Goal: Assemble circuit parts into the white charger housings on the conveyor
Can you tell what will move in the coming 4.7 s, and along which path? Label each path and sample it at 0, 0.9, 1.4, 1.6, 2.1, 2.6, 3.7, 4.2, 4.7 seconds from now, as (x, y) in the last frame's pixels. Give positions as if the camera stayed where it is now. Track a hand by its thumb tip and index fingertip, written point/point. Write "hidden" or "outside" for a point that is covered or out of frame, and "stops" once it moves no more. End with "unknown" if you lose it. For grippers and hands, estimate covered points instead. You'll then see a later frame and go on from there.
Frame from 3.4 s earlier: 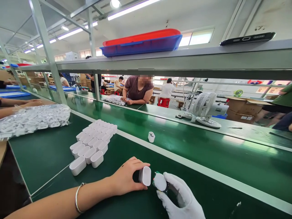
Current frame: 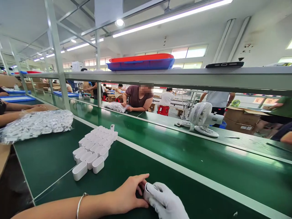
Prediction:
white charger housing: (147, 192) (170, 151) stops
left hand: (148, 211)/(150, 174) (141, 188)/(148, 175) (138, 181)/(143, 161) (139, 181)/(140, 154) (141, 173)/(135, 148) (141, 170)/(139, 152) (143, 173)/(142, 169) (142, 176)/(143, 173) (141, 177)/(134, 152)

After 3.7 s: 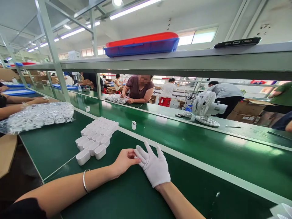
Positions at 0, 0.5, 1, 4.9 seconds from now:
left hand: (143, 159)/(142, 155) (142, 161)/(143, 159) (141, 163)/(134, 140) unknown
right hand: (158, 146)/(144, 140) (136, 158)/(131, 149) (133, 161)/(127, 153) unknown

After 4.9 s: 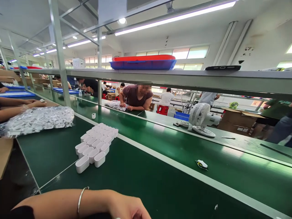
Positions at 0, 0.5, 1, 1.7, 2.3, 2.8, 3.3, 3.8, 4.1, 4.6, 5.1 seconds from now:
white charger housing: (100, 159) (100, 159) (100, 159) (100, 159) (129, 170) (137, 177) (140, 175) (141, 180) (143, 181) (148, 200) (143, 181)
circuit board with white pad: (202, 164) (202, 164) (202, 164) (176, 169) (160, 172) (161, 177) (159, 179) (148, 184) (147, 185) (149, 198) (143, 179)

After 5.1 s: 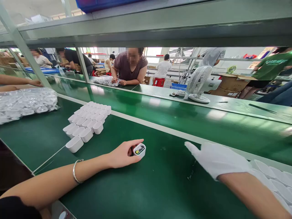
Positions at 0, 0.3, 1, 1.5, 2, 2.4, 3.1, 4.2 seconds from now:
white charger housing: (140, 151) (141, 153) (141, 156) (141, 158) (142, 158) (142, 158) (143, 158) (178, 121)
circuit board with white pad: (140, 150) (141, 151) (140, 154) (141, 156) (142, 156) (142, 155) (143, 156) (178, 119)
black tweezers: (192, 169) (185, 148) hidden hidden hidden hidden (152, 158) (167, 156)
left hand: (140, 158)/(144, 142) (138, 155)/(146, 145) (139, 163)/(148, 155) (140, 166)/(143, 163) (140, 166)/(147, 162) (140, 166)/(142, 163) (142, 168)/(147, 162) (143, 150)/(147, 146)
right hand: (183, 143)/(197, 160) (185, 151)/(186, 159) (168, 155)/(151, 150) (157, 151)/(146, 153) (162, 150)/(148, 151) (157, 150)/(147, 152) (160, 155)/(151, 150) (196, 119)/(194, 122)

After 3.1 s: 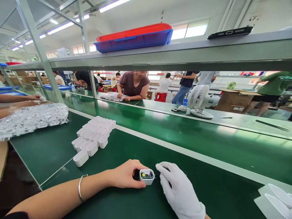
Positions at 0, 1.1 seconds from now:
white charger housing: (147, 176) (180, 137)
circuit board with white pad: (147, 175) (181, 135)
black tweezers: (156, 176) (171, 175)
left hand: (146, 186)/(151, 180) (147, 167)/(151, 162)
right hand: (163, 173)/(154, 167) (197, 136)/(197, 139)

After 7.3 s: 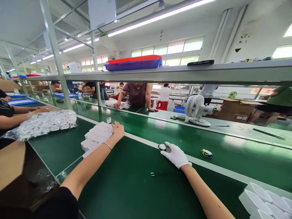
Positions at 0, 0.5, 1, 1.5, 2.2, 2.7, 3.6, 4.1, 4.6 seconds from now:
white charger housing: hidden (142, 150) (142, 150) (139, 153) (139, 153) (140, 155) (142, 155) (146, 158) (147, 157)
circuit board with white pad: (162, 147) (162, 147) (159, 148) (142, 151) (140, 152) (141, 154) (142, 154) (146, 155) (147, 155)
right hand: (162, 150)/(164, 142) (160, 148)/(162, 145) (160, 151)/(159, 144) (147, 152)/(142, 148) (144, 153)/(139, 154) unknown

